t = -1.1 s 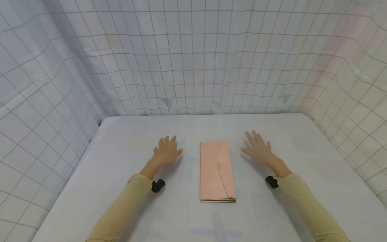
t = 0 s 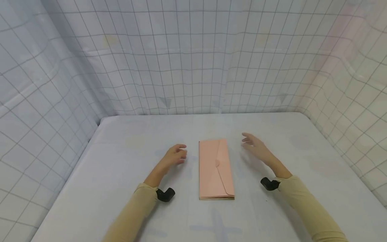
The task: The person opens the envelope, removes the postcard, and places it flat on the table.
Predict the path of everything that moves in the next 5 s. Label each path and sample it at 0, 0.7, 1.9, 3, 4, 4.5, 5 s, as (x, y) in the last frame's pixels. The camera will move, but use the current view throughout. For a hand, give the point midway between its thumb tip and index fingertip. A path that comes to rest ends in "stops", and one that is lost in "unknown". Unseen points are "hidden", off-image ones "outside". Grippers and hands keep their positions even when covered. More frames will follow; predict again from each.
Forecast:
pink envelope: (215, 167) (215, 167) (215, 166) (212, 159) (207, 156) stops
left hand: (180, 149) (186, 152) (189, 153) (192, 151) (192, 148) stops
right hand: (236, 139) (231, 145) (223, 151) (218, 148) (207, 150) stops

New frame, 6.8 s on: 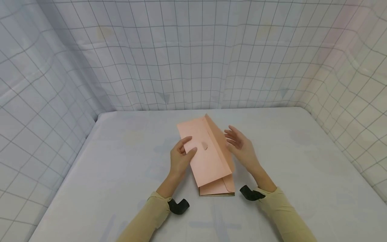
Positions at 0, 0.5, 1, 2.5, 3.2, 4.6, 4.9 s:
pink envelope: (204, 149) (205, 150) (205, 149) (209, 153) (210, 156) (209, 155) (207, 154)
left hand: (188, 143) (189, 143) (189, 143) (194, 145) (196, 147) (194, 146) (192, 145)
right hand: (221, 135) (222, 136) (221, 141) (211, 147) (208, 149) (211, 146) (216, 144)

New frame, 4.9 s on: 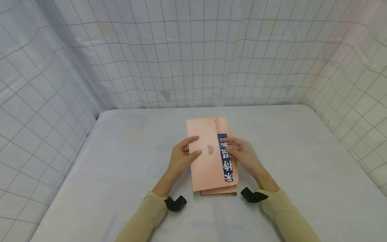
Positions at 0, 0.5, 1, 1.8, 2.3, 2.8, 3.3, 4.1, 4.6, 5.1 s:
pink envelope: (209, 153) (208, 154) (206, 154) (202, 152) (199, 152) (195, 152) (190, 151) (178, 149) (173, 147) (170, 147)
blue postcard with white characters: (226, 158) (225, 158) (224, 158) (224, 156) (225, 154) (229, 153) (234, 151) (244, 148) (251, 146) (258, 144)
left hand: (194, 145) (193, 145) (191, 145) (186, 144) (183, 144) (178, 143) (174, 142) (162, 140) (157, 139) (154, 139)
right hand: (218, 143) (218, 144) (219, 143) (225, 142) (228, 141) (231, 140) (237, 138) (247, 136) (255, 135) (262, 135)

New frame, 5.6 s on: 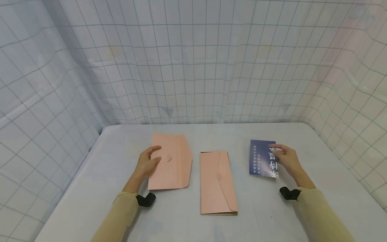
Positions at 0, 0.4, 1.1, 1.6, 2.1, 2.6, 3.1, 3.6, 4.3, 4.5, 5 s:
left hand: (155, 152) (153, 152) (151, 154) (150, 156) (150, 157) (150, 156) (150, 154) (154, 152) (162, 153) (164, 154) (170, 154)
right hand: (266, 149) (268, 148) (270, 152) (269, 154) (272, 153) (274, 154) (275, 153) (274, 151) (267, 149) (266, 149) (259, 150)

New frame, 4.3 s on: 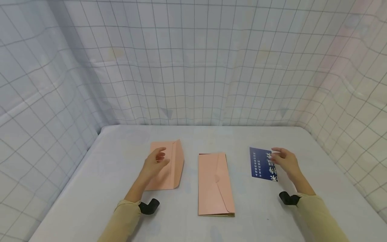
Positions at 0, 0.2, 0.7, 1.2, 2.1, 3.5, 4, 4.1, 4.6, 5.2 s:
left hand: (161, 154) (163, 154) (169, 155) (173, 156) (184, 160) (192, 167) stops
right hand: (265, 152) (263, 152) (256, 152) (249, 154) (241, 157) (229, 165) (224, 167) (224, 167) (220, 168) (220, 163)

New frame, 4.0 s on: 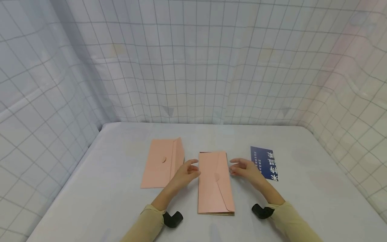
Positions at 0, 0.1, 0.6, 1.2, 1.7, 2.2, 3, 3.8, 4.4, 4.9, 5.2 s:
pink envelope: (215, 181) (215, 181) (215, 180) (216, 176) (215, 174) (213, 171) (212, 170) (213, 165) stops
right hand: (225, 166) (224, 166) (221, 167) (220, 162) (217, 161) (211, 164) (219, 160) (228, 150) (227, 153) (226, 156) (222, 158)

